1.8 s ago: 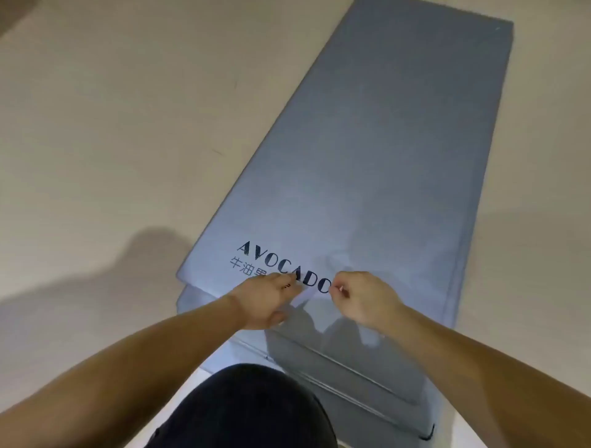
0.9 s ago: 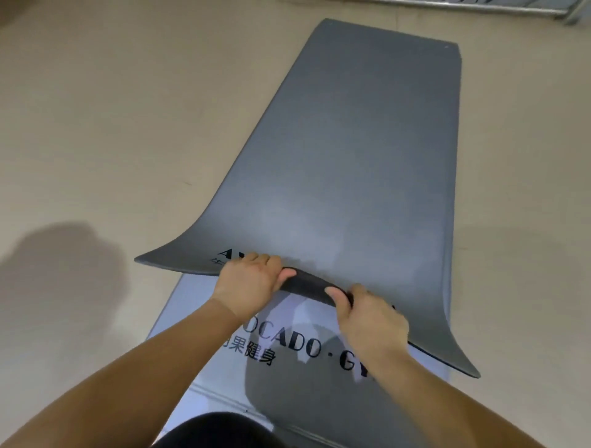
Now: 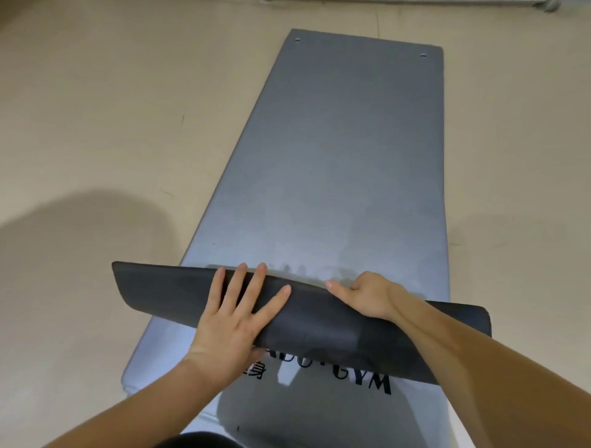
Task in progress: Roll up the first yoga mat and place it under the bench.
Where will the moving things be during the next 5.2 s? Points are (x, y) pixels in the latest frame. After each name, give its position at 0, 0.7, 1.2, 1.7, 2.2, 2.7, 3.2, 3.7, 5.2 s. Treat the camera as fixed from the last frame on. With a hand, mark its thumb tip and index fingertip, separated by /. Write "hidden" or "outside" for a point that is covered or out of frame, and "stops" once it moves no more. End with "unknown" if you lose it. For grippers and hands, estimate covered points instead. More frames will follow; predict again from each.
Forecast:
gray yoga mat with black underside: (337, 194) (333, 195) (329, 224) (327, 222) (327, 219) (317, 240) (317, 236) (307, 243) (314, 269)
left hand: (257, 368)/(275, 290) (264, 327)/(292, 296) (264, 363)/(275, 341) (258, 350)/(278, 278) (255, 320)/(289, 277) (272, 367)/(287, 300) (257, 329)/(293, 286) (251, 328)/(284, 277) (237, 347)/(262, 294)
right hand: (327, 280)/(351, 310) (329, 346)/(337, 283) (359, 390)/(337, 349) (355, 353)/(337, 323) (341, 358)/(332, 278) (361, 364)/(327, 321) (349, 362)/(332, 278) (346, 345)/(324, 319) (350, 350)/(326, 324)

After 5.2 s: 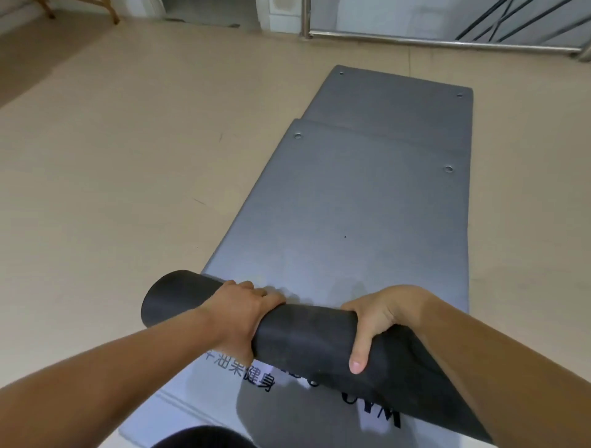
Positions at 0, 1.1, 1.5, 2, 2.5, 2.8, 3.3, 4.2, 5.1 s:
gray yoga mat with black underside: (332, 286) (337, 281) (335, 289) (317, 305) (329, 291) (328, 311) (325, 318) (321, 326) (316, 300)
left hand: (251, 354)/(280, 306) (281, 341)/(298, 269) (270, 331)/(292, 298) (273, 376)/(289, 290) (270, 322)/(303, 263) (272, 342)/(300, 292) (272, 394)/(273, 307) (251, 348)/(270, 318) (243, 334)/(262, 274)
right hand: (363, 372)/(339, 344) (355, 283)/(368, 269) (361, 344)/(352, 283) (348, 348)/(335, 323) (343, 352)/(338, 261) (352, 369)/(322, 274) (361, 348)/(323, 278) (336, 361)/(308, 285) (328, 331)/(330, 259)

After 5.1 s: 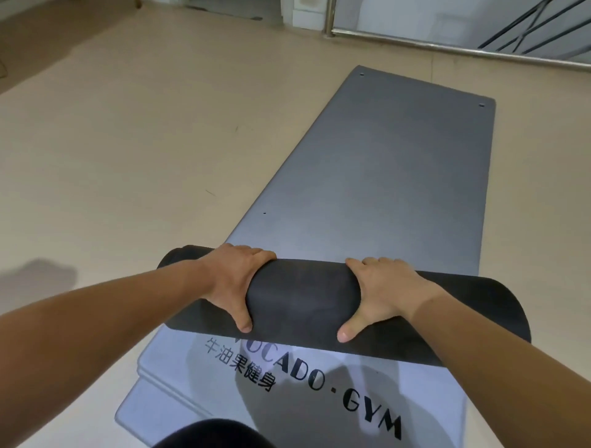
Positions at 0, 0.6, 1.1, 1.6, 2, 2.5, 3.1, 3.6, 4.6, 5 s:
gray yoga mat with black underside: (328, 303) (323, 271) (322, 263) (367, 280) (389, 283) (389, 257) hidden hidden outside outside
left hand: (252, 332)/(273, 272) (308, 309)/(286, 283) (325, 298)/(288, 277) (349, 318)/(326, 291) (365, 319)/(337, 297) (385, 308)/(361, 295) unknown
right hand: (339, 336)/(344, 263) (324, 276)/(320, 290) (350, 292)/(356, 300) (376, 310)/(393, 300) (389, 329)/(417, 316) (392, 293)/(399, 290) unknown

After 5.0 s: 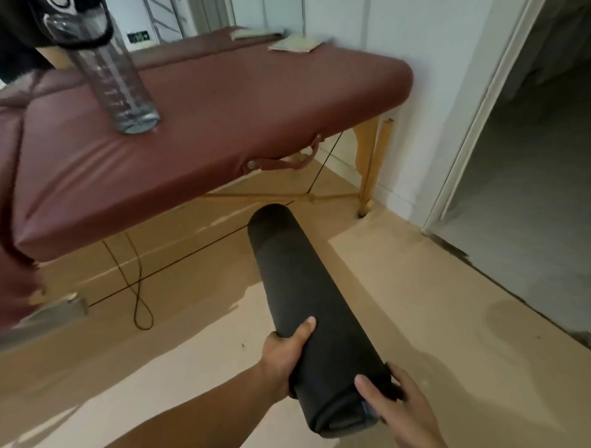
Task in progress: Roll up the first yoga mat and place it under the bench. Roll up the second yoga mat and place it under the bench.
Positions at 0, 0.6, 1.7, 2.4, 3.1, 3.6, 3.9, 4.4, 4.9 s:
gray yoga mat with black underside: (309, 305) (292, 265) (317, 218) (322, 216) (317, 212) (321, 217) stops
left hand: (318, 316)/(302, 337) (313, 286)/(286, 293) (343, 250)/(329, 248) (345, 252)/(333, 251) (342, 238)/(329, 247) (340, 240)/(337, 247) (378, 188)/(369, 193) unknown
right hand: (348, 383)/(377, 364) (306, 330)/(334, 321) (359, 242)/(362, 245) (366, 242)/(363, 251) (366, 240)/(363, 239) (367, 236)/(367, 240) (402, 173)/(398, 187) unknown

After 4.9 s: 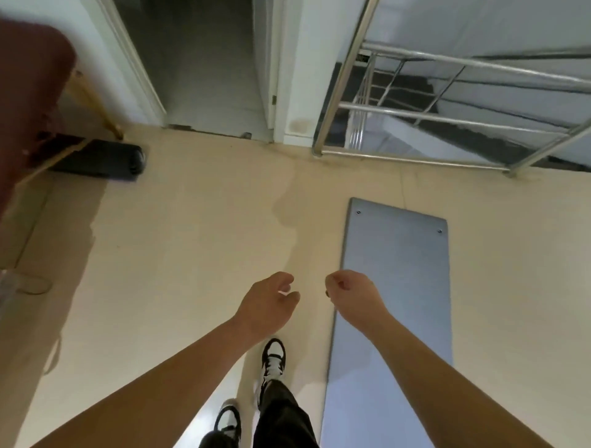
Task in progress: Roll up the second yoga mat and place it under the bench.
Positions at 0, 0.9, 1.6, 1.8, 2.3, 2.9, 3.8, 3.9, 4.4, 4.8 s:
gray yoga mat with black underside: (397, 309) (397, 309) (397, 309) (397, 309) (397, 309) (398, 415) (377, 405) (377, 400) (377, 402) (371, 419)
left hand: (296, 293)/(294, 281) outside outside outside outside outside outside/(344, 441) outside/(350, 435) outside/(347, 439) outside/(342, 447)
right hand: (332, 281)/(329, 297) outside outside outside outside outside outside/(373, 437) (361, 445)/(374, 424) outside/(369, 443) outside

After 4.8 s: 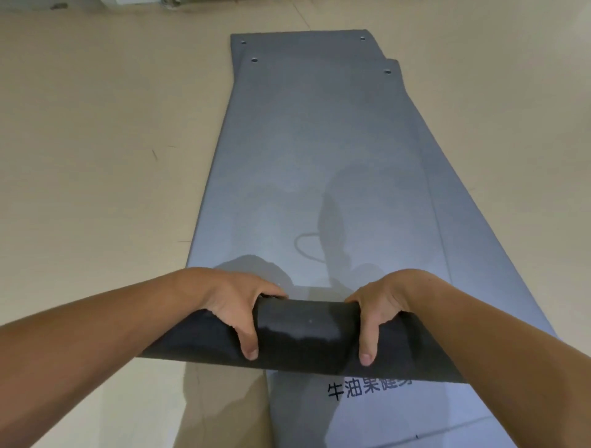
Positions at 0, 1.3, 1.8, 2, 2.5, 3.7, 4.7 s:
gray yoga mat with black underside: (319, 212) (315, 213) (316, 201) (315, 222) (310, 249) (308, 257) (292, 254)
left hand: (256, 354)/(287, 308) (255, 367)/(271, 281) (249, 292)/(275, 249) (239, 307)/(267, 280) (248, 371)/(254, 295) (241, 365)/(226, 268) (248, 338)/(233, 249)
right hand: (374, 367)/(343, 344) (355, 316)/(332, 282) (324, 322)/(307, 231) (326, 319)/(310, 253) (311, 305)/(296, 262) (304, 268)/(304, 224) (303, 270)/(291, 225)

